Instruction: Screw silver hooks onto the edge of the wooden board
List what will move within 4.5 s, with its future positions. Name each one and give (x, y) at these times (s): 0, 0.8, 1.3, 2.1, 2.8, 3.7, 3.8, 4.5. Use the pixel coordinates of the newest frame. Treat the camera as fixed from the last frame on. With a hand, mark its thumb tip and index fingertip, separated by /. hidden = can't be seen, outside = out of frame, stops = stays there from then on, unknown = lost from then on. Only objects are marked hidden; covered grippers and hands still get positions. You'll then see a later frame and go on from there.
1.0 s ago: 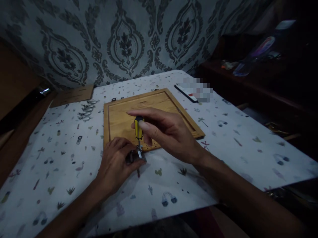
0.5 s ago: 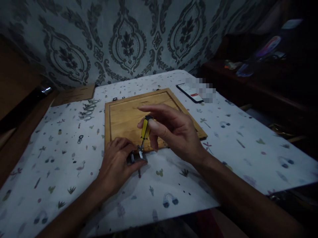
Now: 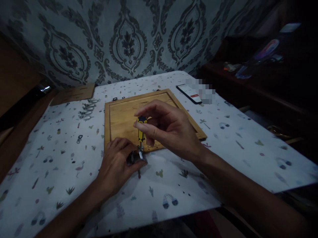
yellow and black screwdriver: (141, 132) (145, 126) (147, 126) (145, 127) (142, 129) (139, 132) (139, 131) (146, 127)
right hand: (135, 128)/(137, 118) (148, 113)/(143, 107) (149, 114)/(142, 107) (139, 121)/(147, 116) (137, 125)/(132, 116) (135, 125)/(136, 119) (135, 126)/(137, 119) (146, 118)/(146, 113)

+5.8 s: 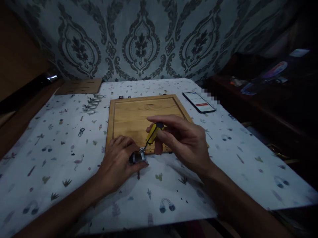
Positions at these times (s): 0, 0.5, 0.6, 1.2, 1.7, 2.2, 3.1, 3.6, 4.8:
yellow and black screwdriver: (152, 135) (152, 135) (153, 137) (155, 137) (154, 136) (154, 139) (159, 137) (157, 136) (149, 133)
right hand: (154, 131)/(147, 119) (155, 132)/(147, 120) (152, 134)/(152, 126) (153, 133)/(158, 127) (154, 132)/(152, 125) (154, 134)/(153, 127) (159, 128)/(167, 123) (152, 131)/(162, 125) (149, 128)/(145, 118)

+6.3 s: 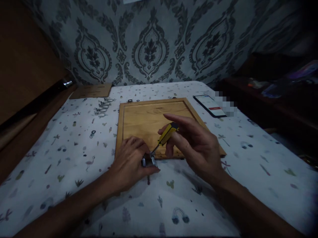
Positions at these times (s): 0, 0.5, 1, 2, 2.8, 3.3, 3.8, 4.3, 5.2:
yellow and black screwdriver: (165, 136) (165, 136) (165, 137) (171, 137) (172, 141) (174, 142) (173, 137) (174, 136) (171, 138)
right hand: (167, 134)/(164, 118) (167, 134)/(164, 124) (166, 138)/(164, 128) (167, 137)/(170, 134) (168, 142)/(170, 133) (167, 144)/(171, 135) (170, 132)/(177, 127) (170, 132)/(178, 128) (171, 137)/(167, 124)

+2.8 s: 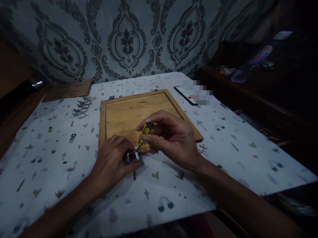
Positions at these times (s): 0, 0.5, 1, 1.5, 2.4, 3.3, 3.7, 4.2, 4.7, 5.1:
right hand: (139, 136)/(143, 126) (139, 138)/(144, 128) (142, 125)/(150, 119) (142, 125)/(150, 120) (142, 130)/(137, 117) (146, 125)/(154, 119) (142, 128)/(150, 121) (138, 145)/(151, 132) (141, 144)/(143, 135) (144, 140)/(138, 131)

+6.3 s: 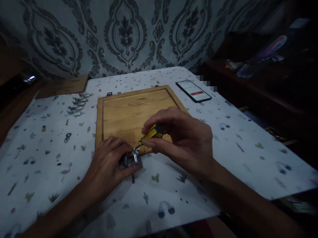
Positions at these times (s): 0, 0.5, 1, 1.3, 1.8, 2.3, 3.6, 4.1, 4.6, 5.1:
yellow and black screwdriver: (150, 135) (152, 136) (153, 134) (148, 134) (156, 132) (152, 135) (146, 144) (143, 138) stops
right hand: (141, 141)/(143, 128) (143, 145)/(150, 133) (144, 139)/(150, 132) (145, 136)/(140, 128) (148, 133)/(162, 130) (144, 137)/(154, 132) (147, 152)/(141, 138) (146, 148)/(137, 132) (145, 142)/(140, 130) (133, 142)/(143, 136)

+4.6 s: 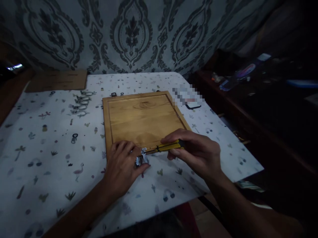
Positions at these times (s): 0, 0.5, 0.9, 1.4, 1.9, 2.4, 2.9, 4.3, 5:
yellow and black screwdriver: (167, 146) (165, 147) (178, 144) (171, 145) (168, 145) (165, 144) (164, 144) (160, 145) (160, 146)
right hand: (169, 150)/(166, 141) (160, 150)/(165, 144) (175, 145)/(181, 139) (169, 145)/(173, 141) (166, 145)/(169, 141) (161, 145)/(160, 139) (159, 147)/(164, 141) (161, 146)/(156, 138) (158, 147)/(160, 140)

